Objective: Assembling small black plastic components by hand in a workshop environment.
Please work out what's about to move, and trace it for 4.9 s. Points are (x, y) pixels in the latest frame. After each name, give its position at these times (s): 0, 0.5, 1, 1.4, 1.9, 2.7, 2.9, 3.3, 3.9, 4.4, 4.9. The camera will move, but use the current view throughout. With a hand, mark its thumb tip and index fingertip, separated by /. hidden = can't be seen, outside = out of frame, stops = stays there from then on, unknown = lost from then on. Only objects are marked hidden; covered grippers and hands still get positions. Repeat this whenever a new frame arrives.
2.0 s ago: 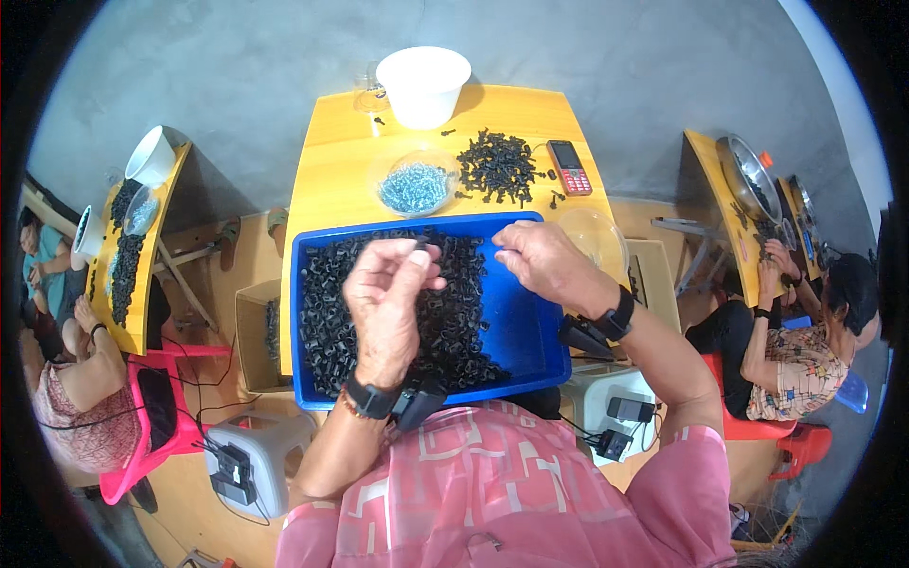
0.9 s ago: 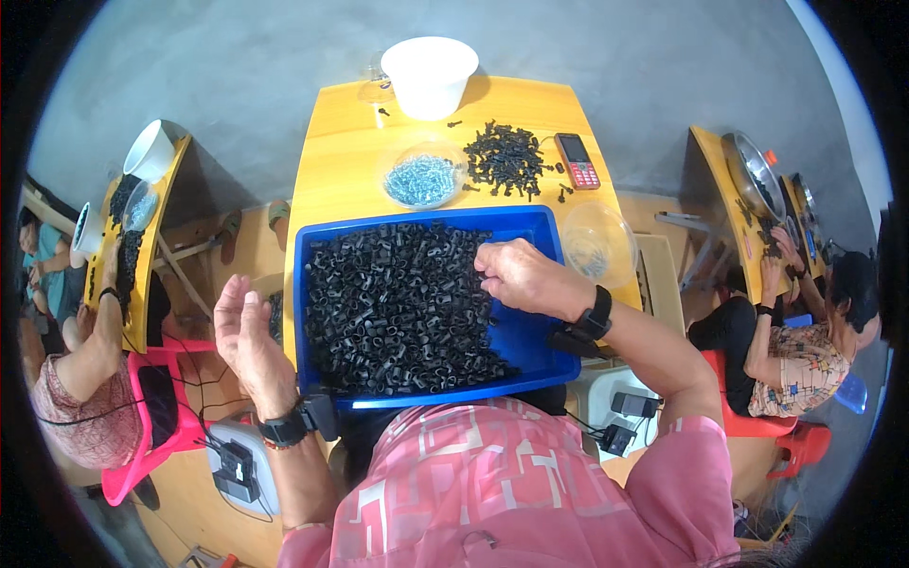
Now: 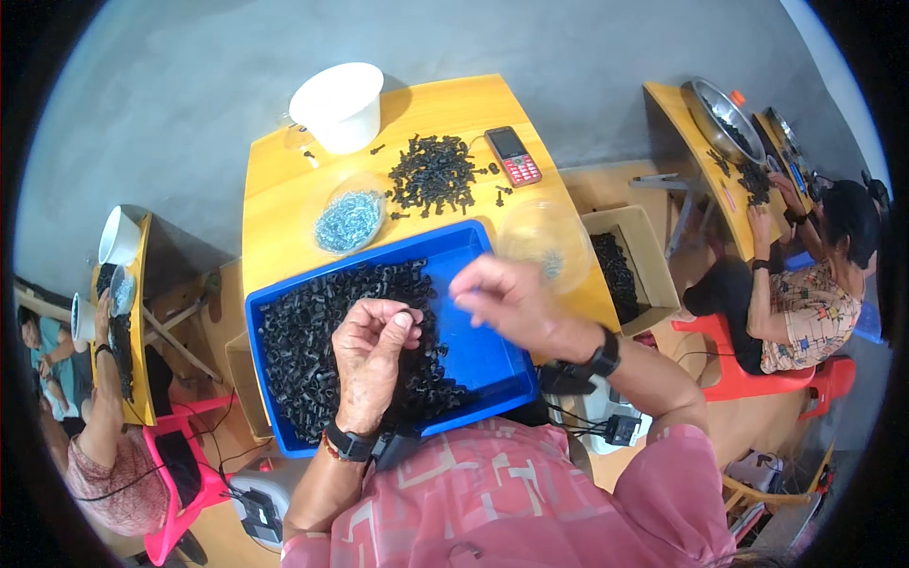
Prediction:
small metal spring: hidden hidden (490, 262) (431, 288) (426, 286) (421, 286) (421, 284) (412, 300) (405, 308) stops
right hand: (466, 295)/(466, 291) (533, 259)/(528, 255) (498, 266)/(489, 254) (444, 282)/(436, 273) (438, 284)/(432, 275) (436, 282)/(426, 278) (436, 280)/(426, 276) (426, 298)/(422, 289) (418, 306)/(412, 297) stops

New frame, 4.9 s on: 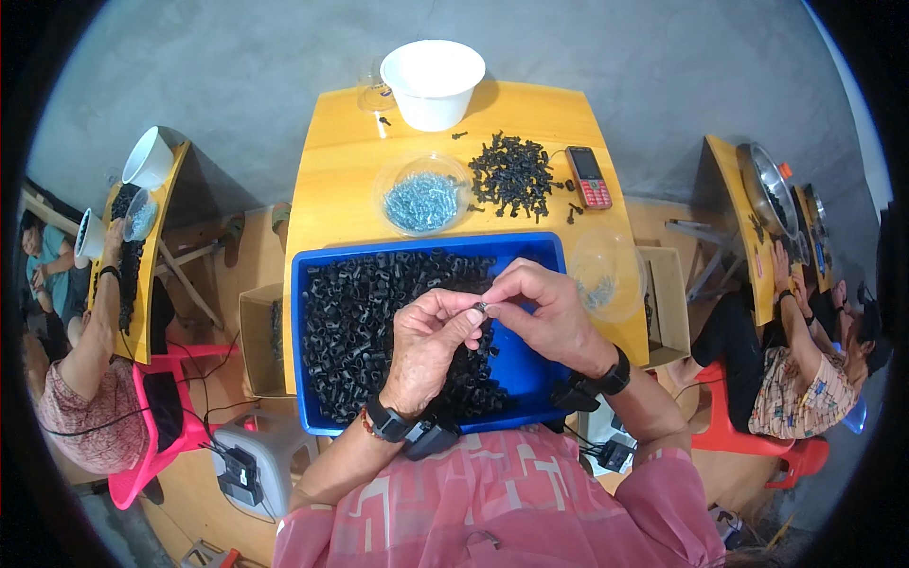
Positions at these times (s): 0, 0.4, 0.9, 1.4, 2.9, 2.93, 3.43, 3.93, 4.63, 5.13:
small black plastic clip: (480, 308) (482, 309) (479, 306) (481, 308) (413, 289) (414, 290) (440, 302) (444, 303) (443, 306) (449, 310)
left hand: (477, 313)/(477, 303) (476, 314)/(477, 303) (472, 311)/(473, 298) (479, 314)/(478, 299) (413, 293)/(410, 283) (415, 293)/(412, 285) (437, 307)/(437, 293) (442, 312)/(439, 300) (446, 312)/(442, 303) (448, 316)/(448, 308)
right hand: (492, 307)/(493, 299) (494, 308)/(496, 302) (492, 308)/(484, 295) (498, 309)/(497, 288) (502, 294)/(499, 284) (501, 294)/(498, 282) (483, 305)/(479, 290) (455, 302)/(449, 291) (454, 306)/(451, 300) (464, 312)/(458, 304)

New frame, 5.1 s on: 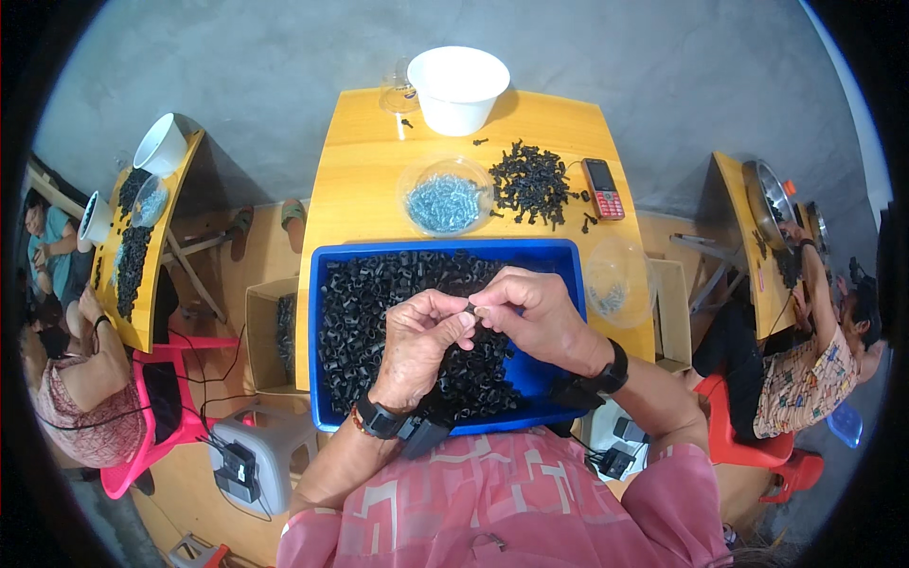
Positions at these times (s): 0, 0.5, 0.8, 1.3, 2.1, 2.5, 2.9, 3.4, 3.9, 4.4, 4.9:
small black plastic clip: (470, 310) (477, 311) (480, 314) (474, 312) (299, 304) hidden hidden hidden hidden hidden hidden
small black plastic clip: hidden hidden hidden hidden hidden hidden (465, 328) (501, 315) (488, 312) stops
left hand: (468, 316)/(469, 308) (466, 313)/(468, 308) (478, 319)/(478, 311) (476, 325)/(476, 320) (304, 312)/(294, 303) (253, 324)/(245, 317) (407, 322)/(412, 309) (501, 310)/(501, 303) (487, 304)/(484, 305) (489, 306)/(488, 306) (493, 315)/(496, 300)
right hand: (485, 312)/(479, 304) (481, 334)/(479, 298) (485, 337)/(483, 304) (478, 332)/(487, 310) (511, 312)/(505, 297) (511, 301)/(503, 291) (481, 335)/(473, 321) (600, 275)/(598, 267) (593, 289)/(589, 289) (601, 276)/(600, 272) (605, 270)/(597, 261)

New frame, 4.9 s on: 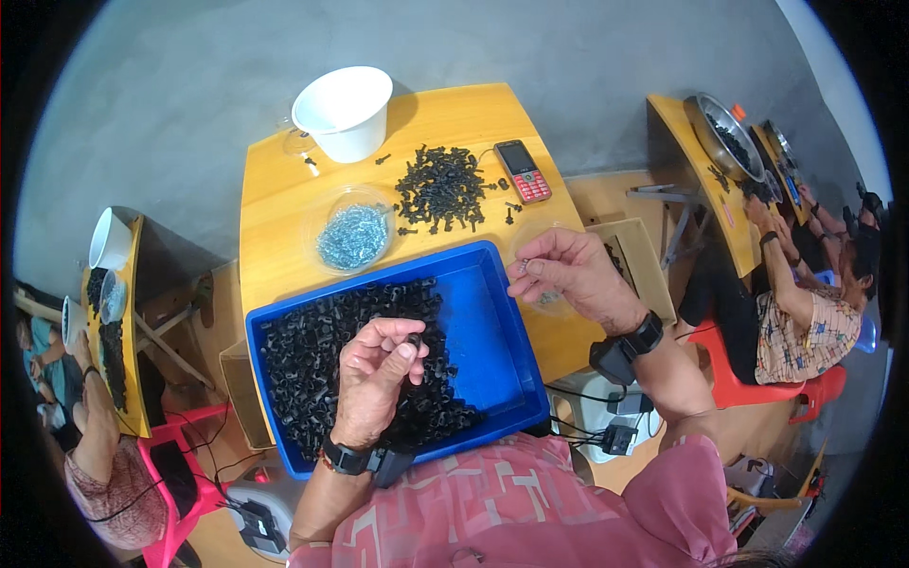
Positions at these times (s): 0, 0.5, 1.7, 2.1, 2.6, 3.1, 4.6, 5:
small black plastic clip: (413, 341) (418, 337) (414, 333) (415, 332) (413, 330) (414, 331) (363, 315) (377, 315)
small metal spring: (523, 267) (474, 281) (427, 300) (427, 299) (413, 321) (405, 328) hidden hidden
left hand: (413, 344)/(416, 325) (418, 342)/(414, 329) (410, 338)/(410, 326) (409, 338)/(410, 326) (410, 337)/(410, 323) (410, 335)/(410, 325) (360, 322)/(360, 307) (374, 324)/(373, 309)
right hand: (530, 264)/(519, 256) (485, 278)/(474, 271) (435, 301)/(427, 288) (436, 305)/(428, 290) (422, 320)/(420, 310) (424, 327)/(409, 320) (458, 296)/(448, 295) (454, 295)/(445, 290)

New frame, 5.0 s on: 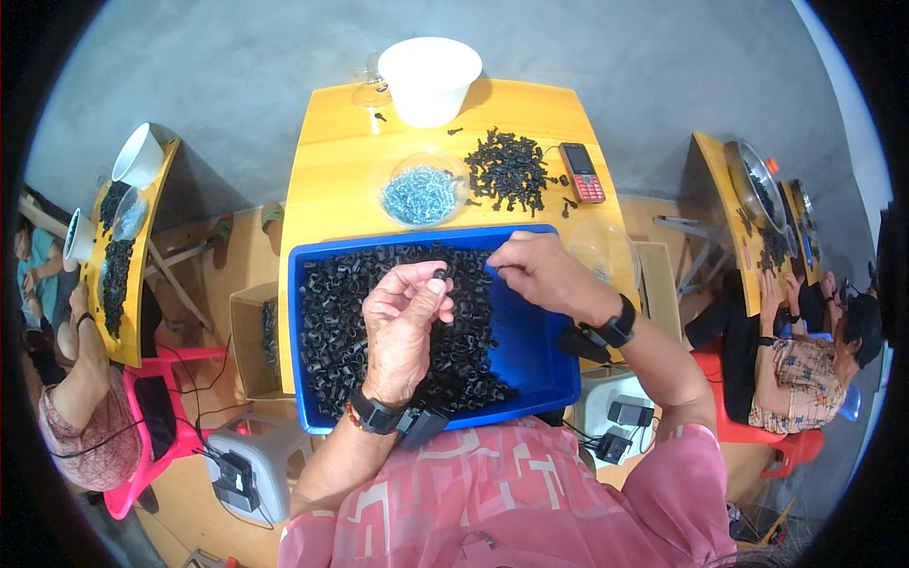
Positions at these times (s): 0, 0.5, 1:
small black plastic clip: (440, 274) (464, 288) (461, 291)
left hand: (436, 282)/(437, 267) (460, 297)/(461, 284) (460, 297)/(459, 286)
right hand: (508, 271)/(501, 265) (482, 277)/(472, 271) (479, 289)/(467, 278)

